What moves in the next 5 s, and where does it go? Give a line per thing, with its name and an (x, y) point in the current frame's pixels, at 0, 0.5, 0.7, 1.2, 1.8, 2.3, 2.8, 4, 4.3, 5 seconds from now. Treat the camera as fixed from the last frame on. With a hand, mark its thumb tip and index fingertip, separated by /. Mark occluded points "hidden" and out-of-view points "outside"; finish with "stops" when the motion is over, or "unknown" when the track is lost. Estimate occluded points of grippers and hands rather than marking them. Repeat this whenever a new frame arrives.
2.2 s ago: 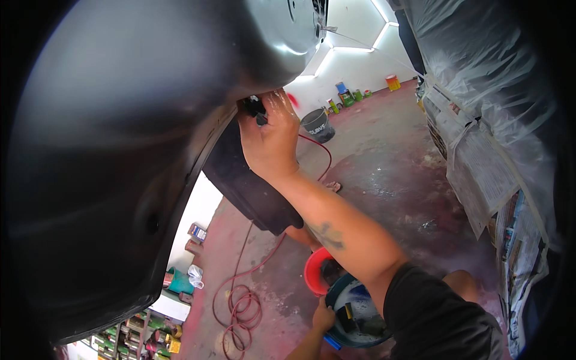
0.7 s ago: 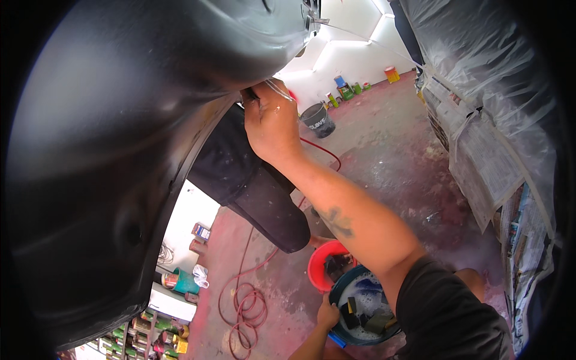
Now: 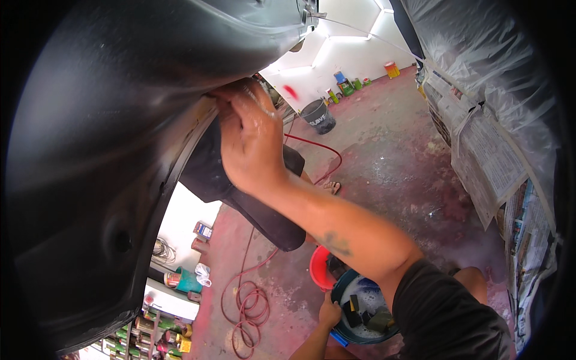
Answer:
black sandpaper piece: (212, 94) (223, 86) (225, 81) (212, 87) (224, 79) (230, 75) (194, 99) (203, 94) (212, 87) (225, 75)
right hand: (225, 103)/(214, 91) (227, 104)/(215, 90) (234, 100)/(222, 85) (224, 106)/(209, 93) (226, 101)/(216, 88) (238, 92)/(227, 78) (224, 104)/(210, 88) (230, 102)/(216, 83) (240, 94)/(224, 78) (240, 88)/(224, 75)

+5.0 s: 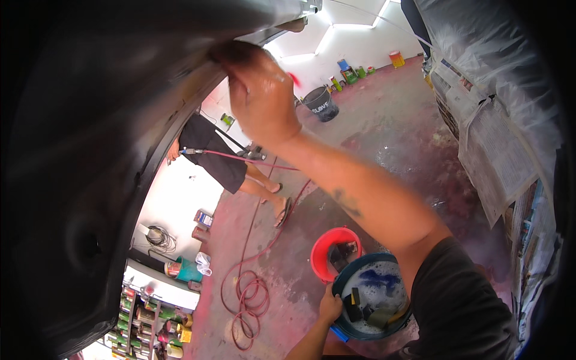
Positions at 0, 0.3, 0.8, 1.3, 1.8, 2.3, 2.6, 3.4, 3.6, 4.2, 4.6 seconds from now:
black sandpaper piece: (219, 52) (224, 51) (313, 257) (350, 296) hidden hidden hidden hidden (360, 295) (324, 217) (325, 211)
left hand: (337, 294)/(332, 283) (337, 294)/(332, 283) (337, 297)/(329, 286) (362, 310)/(360, 300) (304, 232)/(300, 208) (238, 144)/(242, 91) (268, 124)/(273, 87) (379, 310)/(379, 304) (374, 312)/(370, 311) (363, 308)/(357, 307) (395, 328)/(394, 313)
right hand: (236, 67)/(218, 52) (248, 63)/(232, 47) (309, 255)/(311, 241) (354, 296)/(348, 289) (366, 288)/(363, 284) (365, 290)/(362, 287) (364, 289)/(361, 286) (364, 291)/(359, 287) (358, 292)/(357, 290) (328, 203)/(315, 210) (335, 193)/(314, 200)

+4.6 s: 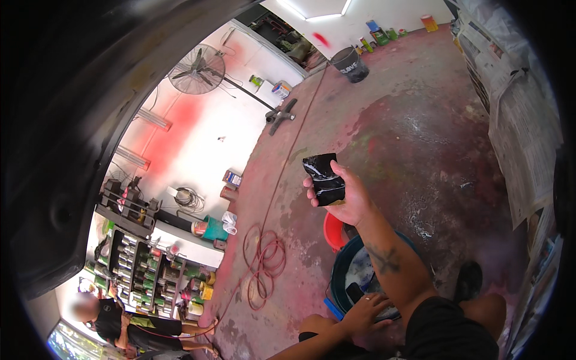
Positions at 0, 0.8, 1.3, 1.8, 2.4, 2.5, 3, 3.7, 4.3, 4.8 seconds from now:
black sandpaper piece: (324, 179) (325, 188) (314, 187) (291, 163) (332, 174) (323, 174) (319, 173) (299, 165) (276, 156) (193, 50)
left hand: (390, 317)/(393, 301) (320, 237)/(320, 236) (296, 179)/(292, 179) (274, 171)/(267, 176) (327, 201)/(330, 195) (320, 193)/(320, 186) (301, 168)/(299, 170) (343, 282)/(335, 273) (339, 281)/(334, 273) (339, 279)/(334, 272)
right hand: (336, 160)/(312, 166) (327, 183)/(322, 174) (316, 186)/(316, 181) (321, 188)/(320, 195) (345, 160)/(313, 164) (331, 166)/(313, 164) (318, 189)/(320, 170) (376, 277)/(375, 270) (276, 166)/(271, 138) (178, 81)/(175, 50)

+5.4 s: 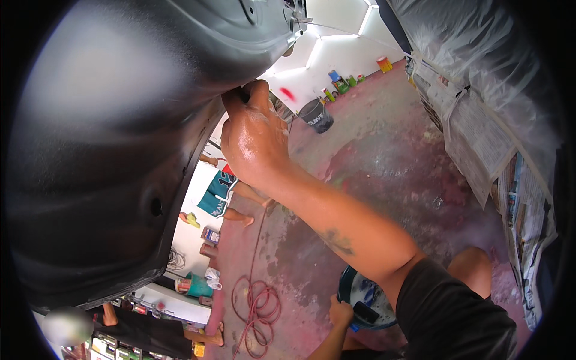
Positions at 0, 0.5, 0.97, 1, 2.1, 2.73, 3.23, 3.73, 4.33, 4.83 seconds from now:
black sandpaper piece: (243, 94) (287, 126) (255, 89) (252, 88) (239, 85) (241, 86) (237, 85) (251, 85) (241, 81) (243, 75)
right hand: (241, 115)/(232, 85) (262, 136)/(282, 111) (251, 106)/(245, 81) (248, 106)/(241, 79) (237, 105)/(231, 85) (240, 111)/(232, 84) (234, 116)/(228, 90) (246, 94)/(245, 78) (241, 112)/(234, 92) (233, 113)/(231, 102)

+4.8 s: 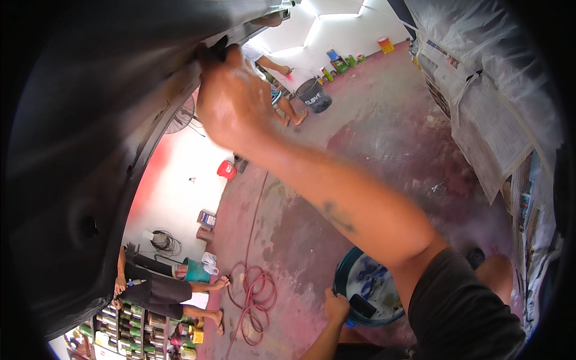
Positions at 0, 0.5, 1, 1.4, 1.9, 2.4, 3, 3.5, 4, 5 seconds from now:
black sandpaper piece: (216, 49) (219, 86) (199, 114) (226, 61) (211, 59) (211, 60) (204, 66) (209, 61) (207, 94) (200, 112)
right hand: (205, 95)/(204, 82) (219, 102)/(224, 53) (212, 134)/(193, 80) (219, 77)/(212, 59) (209, 96)/(204, 74) (211, 72)/(204, 60) (206, 72)/(198, 61) (208, 68)/(200, 54) (208, 112)/(210, 55) (202, 135)/(181, 69)

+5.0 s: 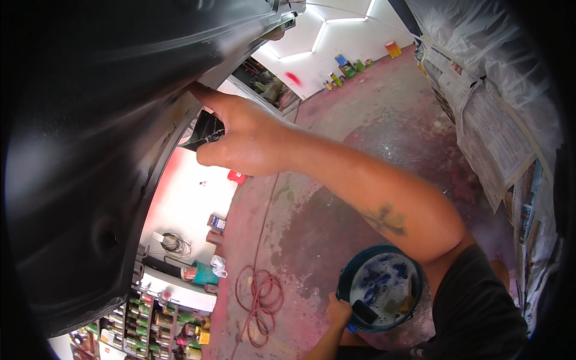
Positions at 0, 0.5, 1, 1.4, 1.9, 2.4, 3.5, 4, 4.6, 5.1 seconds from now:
black sandpaper piece: (204, 131) (240, 100) (202, 93) (198, 102) (216, 78) (293, 147) (395, 272) (388, 274) (392, 278) hidden
left hand: (342, 300)/(337, 293) (342, 299)/(337, 293) (345, 298)/(340, 292) (343, 299)/(337, 293) (346, 298)/(341, 291) (342, 300)/(336, 294) (346, 299)/(340, 290) (350, 303)/(344, 293) (350, 300)/(345, 290) (319, 281)/(306, 272)
right hand: (207, 154)/(185, 89) (226, 107)/(221, 92) (198, 97)/(195, 88) (192, 105)/(190, 87) (203, 89)/(198, 80) (278, 154)/(288, 135) (394, 277)/(396, 271) (392, 280)/(392, 274) (398, 287)/(403, 279) (371, 284)/(371, 279)

